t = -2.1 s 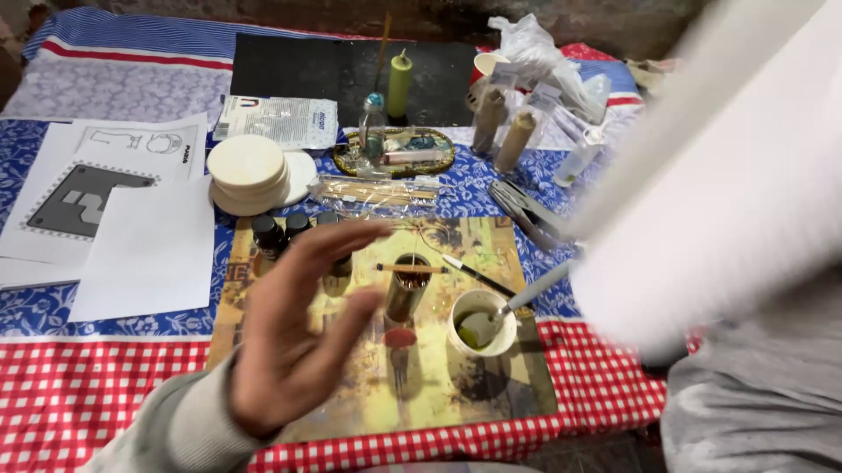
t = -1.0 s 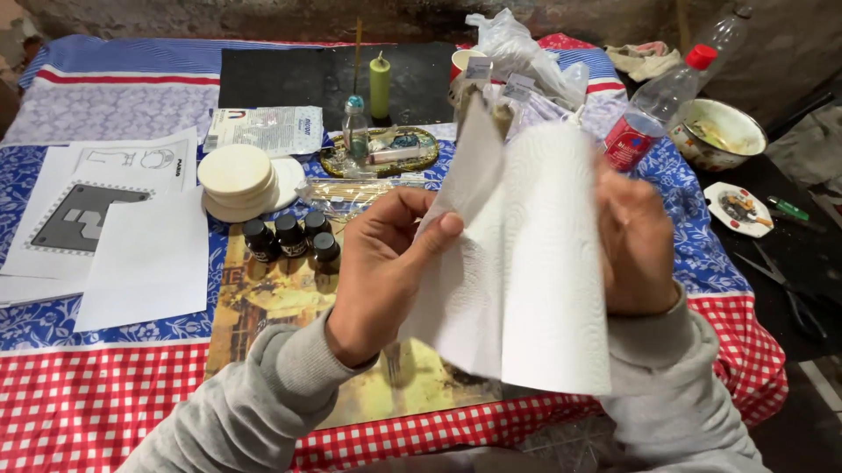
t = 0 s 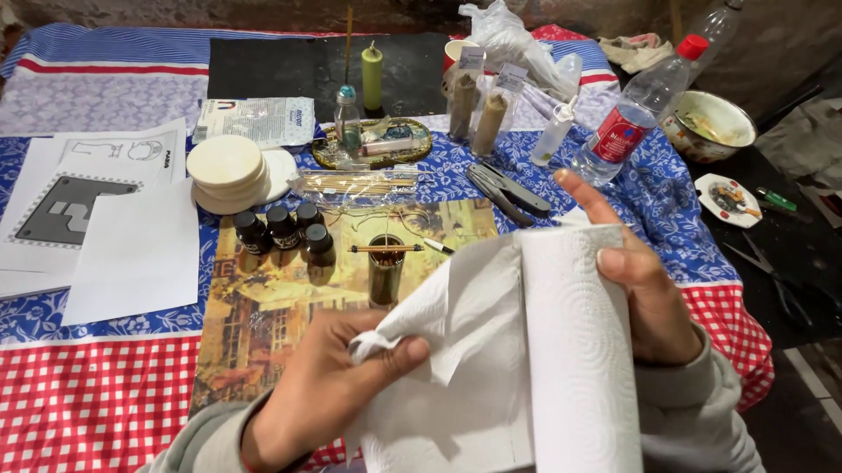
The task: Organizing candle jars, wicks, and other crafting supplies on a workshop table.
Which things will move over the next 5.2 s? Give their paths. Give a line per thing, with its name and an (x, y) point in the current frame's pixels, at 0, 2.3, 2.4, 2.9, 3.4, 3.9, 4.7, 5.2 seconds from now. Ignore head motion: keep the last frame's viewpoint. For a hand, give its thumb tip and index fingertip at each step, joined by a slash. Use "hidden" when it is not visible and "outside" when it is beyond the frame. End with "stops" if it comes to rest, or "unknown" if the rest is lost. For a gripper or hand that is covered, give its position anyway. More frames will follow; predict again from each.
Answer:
white paper towel roll: (579, 348) (536, 98) stops
white paper towel sheet: (447, 361) (391, 437) (400, 443) (437, 397) (423, 394) (416, 364) (407, 280) (392, 290)
right hand: (601, 260)/(565, 178) outside/(358, 444) outside/(370, 470) (439, 409)/(437, 385) (437, 388)/(437, 366) (419, 376)/(446, 365) (411, 295)/(407, 266) (398, 308)/(398, 277)

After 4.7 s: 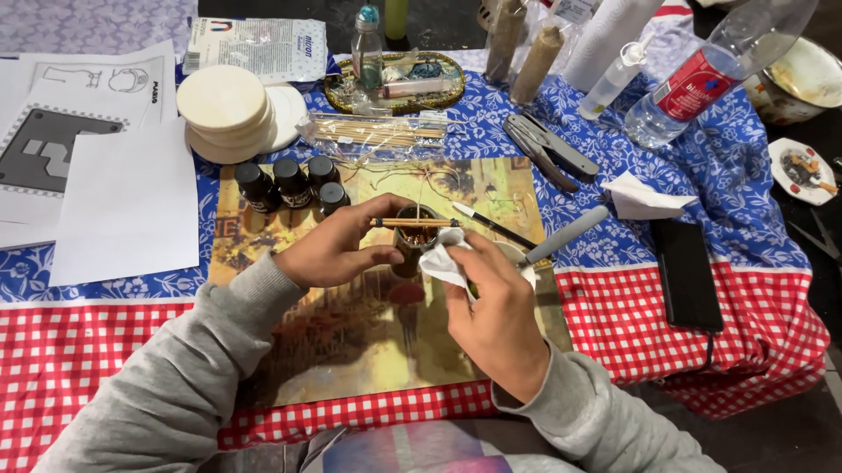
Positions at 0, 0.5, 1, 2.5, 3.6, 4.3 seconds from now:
white paper towel sheet: (447, 260) (431, 271) (414, 280) (404, 290) (430, 275) (433, 262)
right hand: (452, 277)/(448, 244) (436, 290)/(439, 257) (423, 300)/(418, 272) (404, 327)/(402, 302) (430, 314)/(437, 275) (414, 312)/(439, 264)

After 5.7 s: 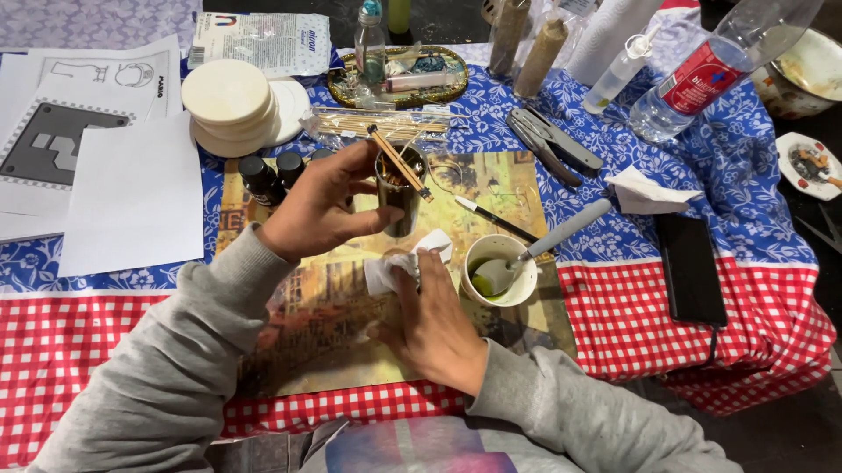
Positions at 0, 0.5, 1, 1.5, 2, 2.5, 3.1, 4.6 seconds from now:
white paper towel sheet: (403, 265) (388, 294) (355, 309) stops
right hand: (371, 330)/(394, 264) (380, 326)/(385, 301) (403, 271)/(399, 265) (413, 248)/(399, 246) (412, 248)/(397, 248) (409, 253)/(395, 254) (421, 246)/(403, 245) (400, 313)/(397, 310)

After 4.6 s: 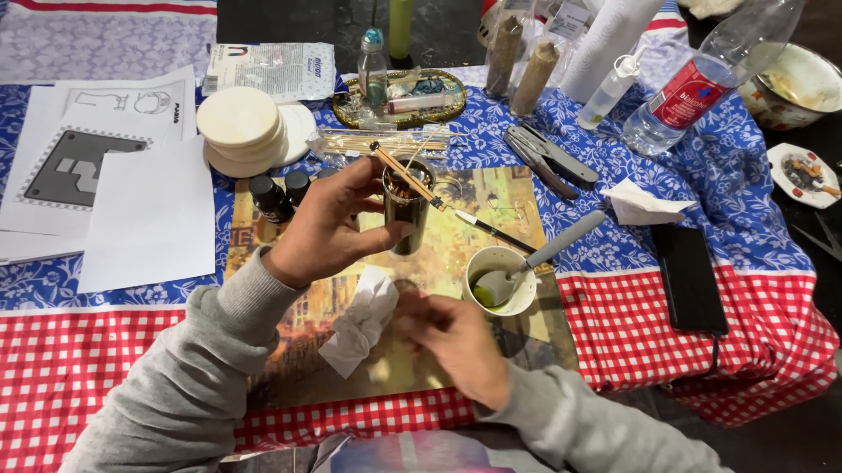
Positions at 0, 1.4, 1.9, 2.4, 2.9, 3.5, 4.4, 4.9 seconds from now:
cylindrical candle mold with wick sticks: (407, 205) (386, 202) (391, 206) (405, 156) (465, 16) (452, 7) (448, 25) (448, 30)
left hand: (404, 230)/(411, 176) (385, 225)/(388, 175) (386, 230)/(392, 178) (405, 177)/(407, 124) (478, 17)/outside outside outside outside
right hand: (405, 323)/(402, 320) (470, 211)/(470, 204) (488, 278)/(477, 265) (551, 267)/(558, 227) (666, 320)/(656, 285) (666, 317)/(626, 277) (669, 323)/(617, 283) (668, 321)/(616, 283)

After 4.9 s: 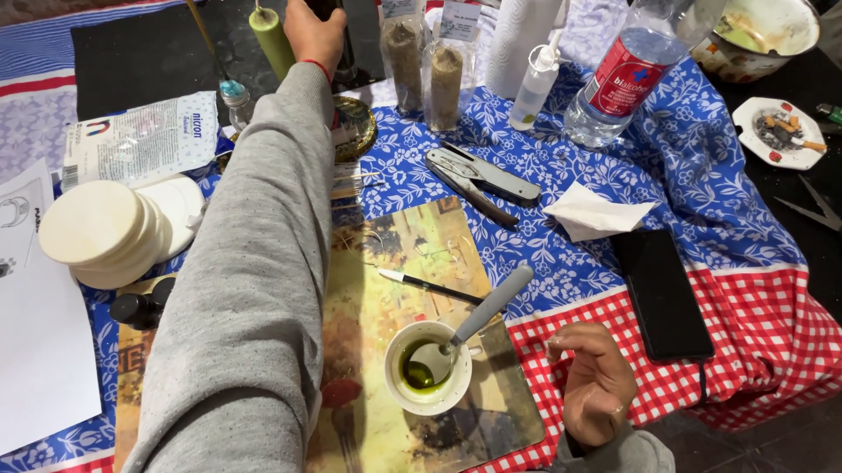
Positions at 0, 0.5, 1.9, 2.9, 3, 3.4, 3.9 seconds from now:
white paper towel sheet: hidden hidden (267, 429) outside outside (173, 405) (173, 405)
cylindrical candle mold with wick sticks: (342, 46) (345, 45) (276, 104) stops
white cup of green wax with spoon: (428, 368) (428, 368) (428, 368) (428, 368) (428, 368) (428, 368) (391, 364)
left hand: (339, 8)/outside (343, 12)/outside outside outside/(293, 469) outside/(289, 461) (285, 456)/(256, 378) (384, 424)/(323, 317)
right hand: (614, 406)/(560, 341) (607, 392)/(560, 337) outside outside outside (488, 390)/(478, 353) (443, 346)/(432, 335)

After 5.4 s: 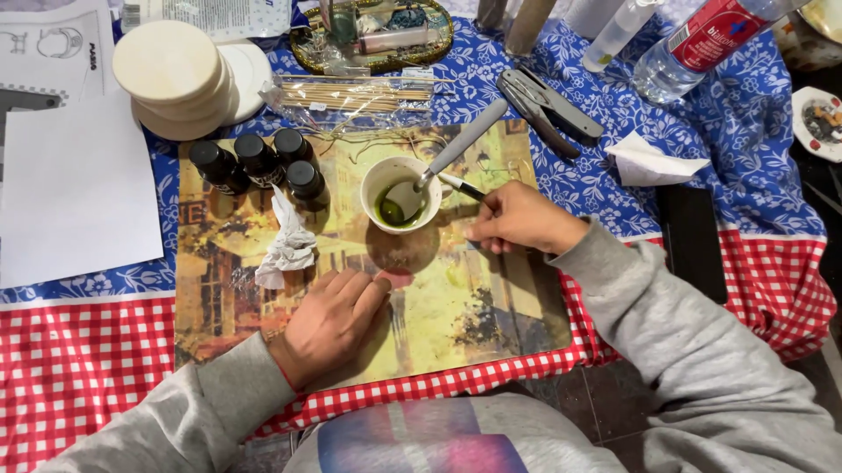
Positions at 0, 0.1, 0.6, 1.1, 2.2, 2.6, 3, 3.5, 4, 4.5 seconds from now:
right hand: (469, 233)/(482, 236) (475, 234)/(490, 238) (466, 239)/(480, 241) (460, 237)/(471, 239) (442, 246)/(452, 245) (438, 246)/(452, 247) (442, 239)/(453, 242) (451, 245)/(466, 249) (439, 236)/(452, 241) (435, 253)/(452, 255)

